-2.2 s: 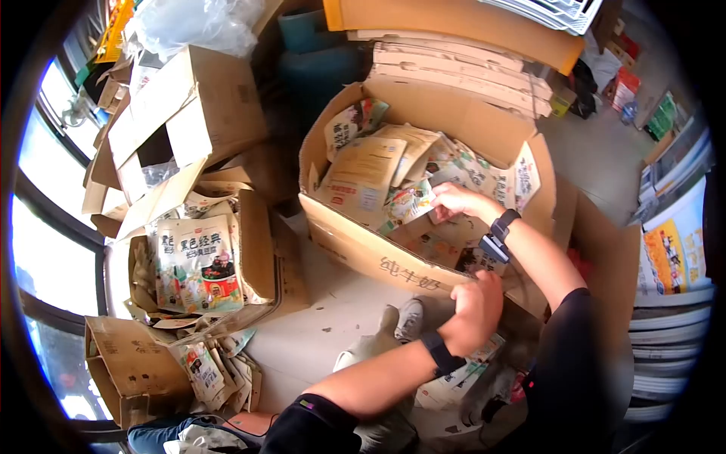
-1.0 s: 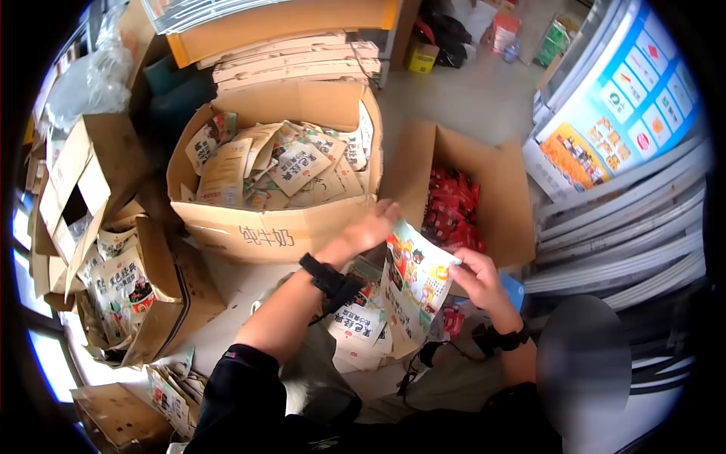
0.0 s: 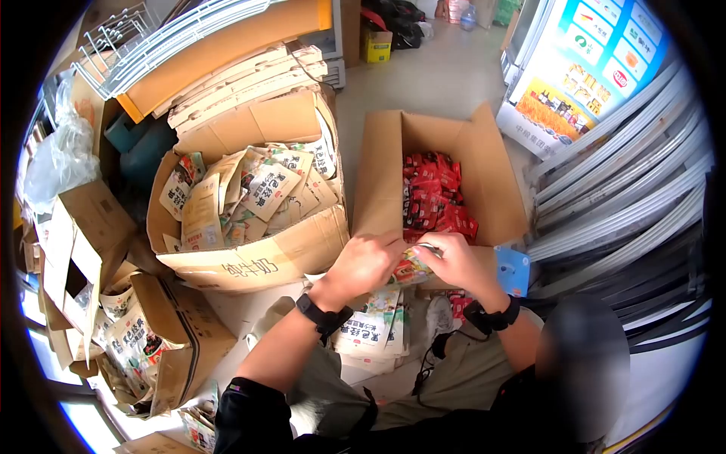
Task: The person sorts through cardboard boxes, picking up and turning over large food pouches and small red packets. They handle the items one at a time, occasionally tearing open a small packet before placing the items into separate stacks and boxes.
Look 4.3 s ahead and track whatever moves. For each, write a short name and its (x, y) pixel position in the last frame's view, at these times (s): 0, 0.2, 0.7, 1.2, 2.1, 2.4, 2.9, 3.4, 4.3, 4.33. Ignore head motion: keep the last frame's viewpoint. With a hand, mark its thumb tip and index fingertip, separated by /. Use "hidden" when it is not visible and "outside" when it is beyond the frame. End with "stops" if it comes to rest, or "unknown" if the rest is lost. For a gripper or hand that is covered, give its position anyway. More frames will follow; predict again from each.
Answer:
large cream printed food pouch: (411, 267) (406, 270) (409, 268) (410, 272) (410, 262) (419, 255) (424, 254) (422, 258) (407, 195) (396, 192)
left hand: (399, 253)/(397, 249) (401, 253)/(397, 250) (405, 256)/(405, 252) (404, 259)/(404, 255) (403, 256)/(403, 251) (404, 262)/(407, 258) (402, 259)/(406, 254) (386, 222)/(385, 227) (431, 244)/(407, 204) (428, 238)/(412, 206)
right hand: (417, 250)/(418, 244) (414, 246)/(416, 246) (408, 237)/(419, 246) (407, 243)/(415, 247) (410, 239)/(421, 242) (428, 218)/(435, 222) (500, 188)/(495, 192) (458, 209)/(450, 199) (425, 240)/(430, 235) (417, 246)/(422, 238)

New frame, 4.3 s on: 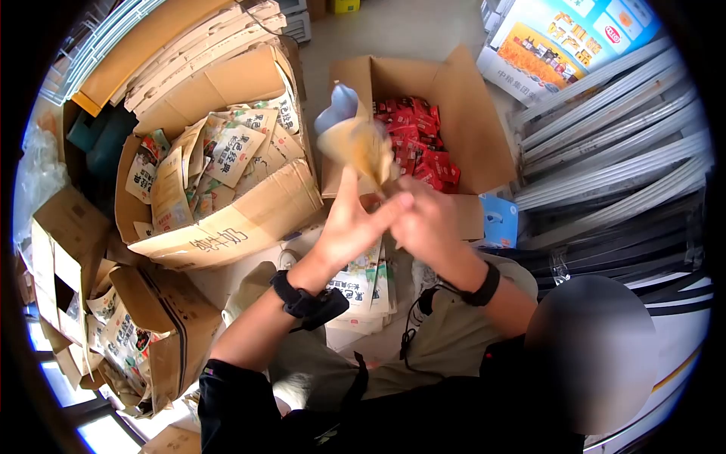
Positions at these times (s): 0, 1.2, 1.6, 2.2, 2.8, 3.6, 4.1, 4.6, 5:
large cream printed food pouch: (357, 138) (363, 175) (354, 177) (370, 242) (381, 239) (420, 210) (475, 154) (475, 162) (395, 236)
small red and black snack packet: hidden hidden hidden hidden hidden (493, 116) (511, 118) (506, 115) (406, 188)
left hand: (398, 190)/(378, 153) (316, 150)/(337, 142) (321, 155)/(337, 145) (364, 224)/(364, 219) (369, 227)/(367, 225) (360, 171)/(374, 174) (421, 132)/(437, 141) (408, 120)/(423, 127) (360, 194)/(365, 184)
right hand: (388, 199)/(392, 190) (445, 159)/(442, 168) (441, 161)/(440, 171) (428, 195)/(419, 194) (427, 209)/(423, 205) (528, 127)/(519, 126) (531, 136)/(522, 132) (529, 131)/(520, 129) (447, 160)/(440, 162)

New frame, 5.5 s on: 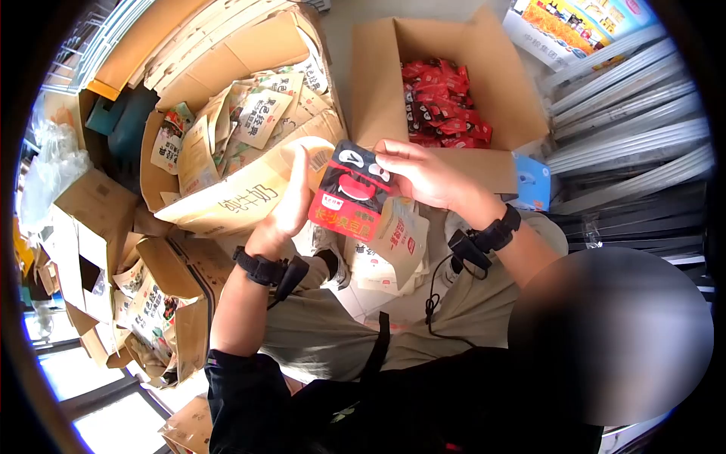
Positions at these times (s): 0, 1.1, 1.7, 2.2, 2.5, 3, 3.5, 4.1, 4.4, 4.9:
large cream printed food pouch: (391, 241) (406, 235) (404, 234) (387, 241) stops
small red and black snack packet: (353, 191) (469, 129) (469, 129) (423, 139) (403, 127) (388, 149) (403, 160) (405, 188) (403, 183) (412, 169)
left hand: (304, 146)/(342, 156) (385, 219)/(378, 223) (411, 196)/(390, 209) (400, 151)/(402, 156) (383, 140)/(387, 145) (392, 145)/(385, 150) (397, 151)/(389, 150) (405, 158)/(402, 157) (401, 155)/(394, 158) (402, 155)/(390, 159)
right hand: (380, 151)/(377, 162) (493, 104)/(486, 110) (489, 108)/(487, 115) (450, 103)/(450, 113) (442, 98)/(439, 102) (396, 156)/(395, 138) (405, 143)/(411, 141) (405, 139)/(407, 144) (400, 131)/(411, 143) (404, 132)/(411, 140)

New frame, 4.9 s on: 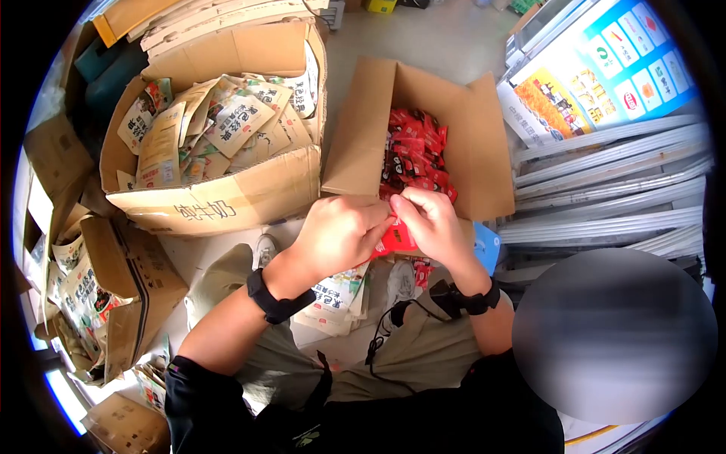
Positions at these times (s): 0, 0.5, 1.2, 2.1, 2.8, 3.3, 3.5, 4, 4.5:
small red and black snack packet: (394, 236) (397, 224) (398, 208) (397, 212) (397, 214) (384, 200) (375, 181) (396, 164) (395, 186)
left hand: (389, 221)/(377, 222) (381, 218)/(383, 214) (386, 213)/(394, 205) (390, 221)/(402, 210) (388, 224)/(402, 214) (377, 175)/(375, 173) (358, 153)/(359, 160) (389, 167)/(391, 161) (388, 194)/(397, 189)
right hand: (396, 198)/(397, 206) (397, 187)/(405, 202) (410, 177)/(413, 187) (413, 170)/(411, 178) (416, 166)/(412, 174) (434, 163)/(429, 169) (433, 166)/(426, 168) (414, 183)/(412, 175) (403, 197)/(404, 176)

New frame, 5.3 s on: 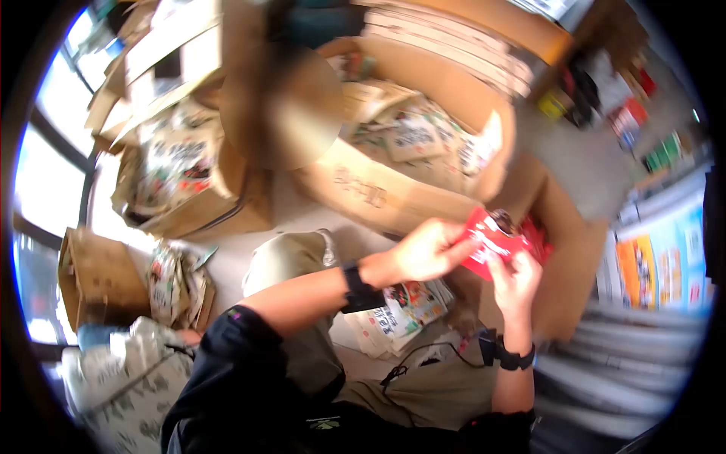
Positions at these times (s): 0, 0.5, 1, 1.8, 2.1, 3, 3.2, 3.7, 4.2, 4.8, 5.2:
small red and black snack packet: (495, 243) (466, 80) (98, 79) (42, 301) (61, 352) hidden hidden (48, 295) (88, 167) (343, 102) (492, 191)
left hand: (478, 242)/(482, 246) (385, 194)/(371, 202) (318, 216)/(320, 203) (284, 260)/(285, 258) (255, 283)/(262, 279) (249, 285)/(253, 280) (253, 286)/(256, 281) (264, 285)/(264, 281) (272, 266)/(278, 261) (385, 268)/(382, 257) (417, 277)/(415, 267)
right hand: (489, 252)/(493, 242) (474, 89)/(467, 74) (96, 81)/(100, 69) (41, 299)/(41, 296) (58, 345)/(56, 343) unknown

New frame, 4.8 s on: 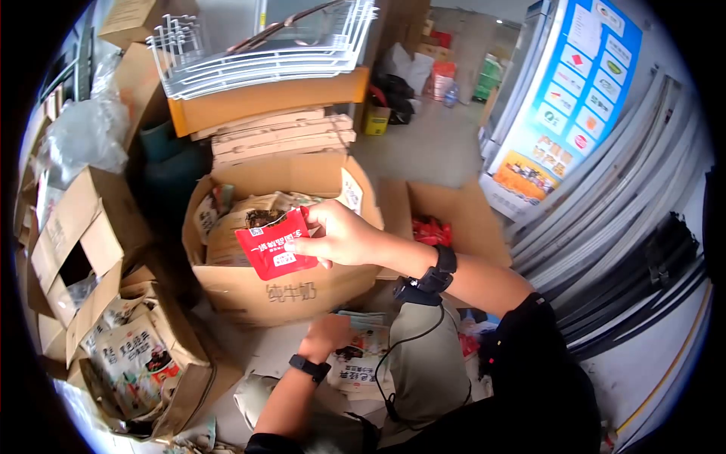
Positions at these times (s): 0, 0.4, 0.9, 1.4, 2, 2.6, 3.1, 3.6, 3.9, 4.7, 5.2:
small red and black snack packet: (277, 243) (385, 234) (426, 238) (417, 240) (374, 244) (361, 254) (387, 245) (409, 274) (450, 302) stops
left hand: (355, 329)/(346, 325) (378, 319)/(370, 315) (382, 306)/(372, 299) (392, 293)/(384, 292) (378, 283)/(376, 271) (377, 281)/(380, 262) (373, 294)/(379, 277) (394, 299)/(390, 294) (387, 297)/(376, 297) stops
right hand: (291, 245)/(292, 245) (398, 235)/(395, 237) (435, 238)/(430, 239) (423, 239)/(419, 239) (380, 243)/(377, 241) (365, 252)/(363, 249) (392, 246)/(390, 245) (420, 271)/(425, 259) (458, 286)/(459, 281) (467, 290)/(466, 289) (478, 290)/(470, 289)

